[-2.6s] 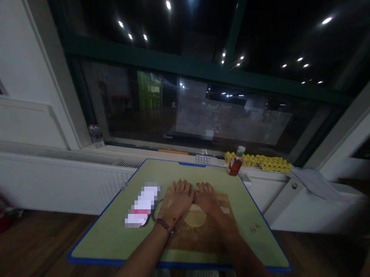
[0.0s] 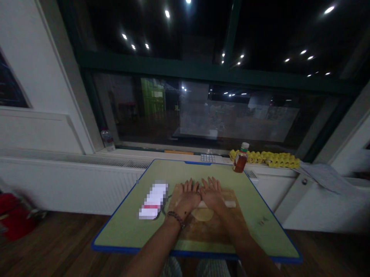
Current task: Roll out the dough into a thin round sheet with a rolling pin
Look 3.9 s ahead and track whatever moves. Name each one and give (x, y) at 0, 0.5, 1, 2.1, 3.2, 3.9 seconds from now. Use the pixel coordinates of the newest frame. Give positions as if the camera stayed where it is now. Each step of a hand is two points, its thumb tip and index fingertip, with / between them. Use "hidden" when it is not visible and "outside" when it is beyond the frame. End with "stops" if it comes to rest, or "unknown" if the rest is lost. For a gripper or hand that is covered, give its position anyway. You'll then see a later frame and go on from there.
wooden rolling pin: (208, 204) (208, 204) (204, 198) (200, 193) (202, 201) (200, 196)
left hand: (197, 193)/(199, 185) (200, 192)/(197, 186) (192, 202)/(190, 197) (200, 176)/(197, 175) (201, 192)/(203, 185) (200, 184)/(199, 177)
right hand: (201, 189)/(200, 184) (207, 193)/(202, 187) (217, 201)/(214, 196) (200, 176)/(202, 173) (200, 192)/(201, 187) (200, 182)/(202, 176)

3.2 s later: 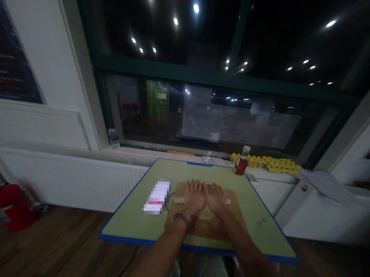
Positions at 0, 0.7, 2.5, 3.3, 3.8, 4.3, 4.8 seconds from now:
left hand: (202, 192)/(204, 185) (202, 184)/(201, 177) (202, 186)/(200, 182) (203, 196)/(204, 194) stops
right hand: (201, 191)/(202, 187) (202, 182)/(203, 177) unknown

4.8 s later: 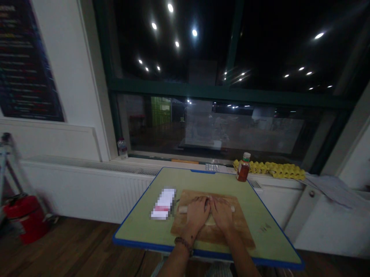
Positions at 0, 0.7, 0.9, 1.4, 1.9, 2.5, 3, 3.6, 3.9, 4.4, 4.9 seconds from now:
left hand: (208, 202)/(208, 202) (207, 202)/(208, 202) (207, 202)/(208, 202) (207, 204)/(209, 202) (200, 207)/(200, 198) (202, 205)/(201, 197) (203, 197)/(200, 190) (206, 207)/(205, 196) (204, 195)/(200, 187) (210, 206)/(207, 196) (206, 197)/(203, 191)
right hand: (212, 200)/(211, 200) (212, 199)/(209, 200) (212, 200)/(209, 200) (213, 203)/(209, 201) (215, 215)/(211, 204) (215, 205)/(211, 198) (214, 196)/(211, 192) (219, 210)/(213, 200) (214, 197)/(211, 191) (214, 208)/(208, 199) (212, 198)/(209, 193)

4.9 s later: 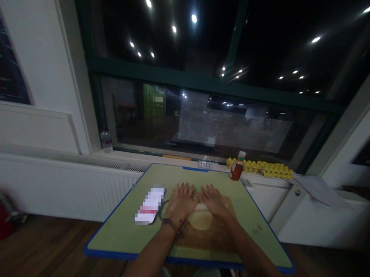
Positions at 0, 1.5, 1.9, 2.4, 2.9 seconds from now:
wooden rolling pin: (199, 206) (200, 212) stops
left hand: (198, 198)/(195, 191) (199, 200)/(200, 192) (198, 206)/(201, 197) (197, 207)/(200, 197) (197, 203)/(200, 194)
right hand: (203, 198)/(201, 193) (205, 201)/(200, 194) (207, 209)/(203, 199) (207, 210)/(203, 199) (205, 205)/(200, 198)

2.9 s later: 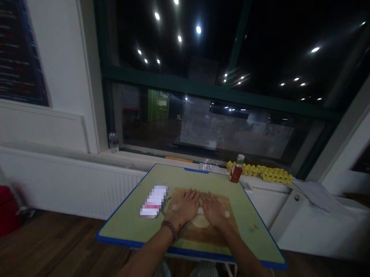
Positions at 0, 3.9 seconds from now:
wooden rolling pin: (201, 211) (198, 203)
left hand: (197, 201)/(200, 194) (194, 189)/(192, 192)

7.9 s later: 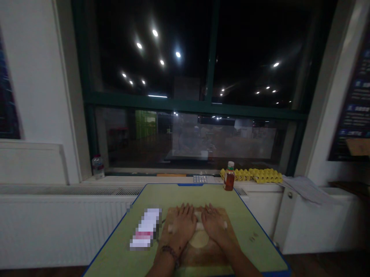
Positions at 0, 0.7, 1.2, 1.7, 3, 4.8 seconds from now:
wooden rolling pin: (198, 226) (199, 242) (199, 243) (199, 241) (199, 244) (219, 210)
left hand: (193, 216)/(193, 208) (194, 243)/(198, 226) (193, 246)/(197, 231) (195, 238)/(197, 226) (200, 263)/(202, 237) (196, 215)/(197, 220)
right hand: (206, 217)/(202, 210) (210, 240)/(203, 226) (210, 244)/(202, 229) (207, 236)/(200, 224) (207, 250)/(201, 234) (218, 214)/(214, 215)

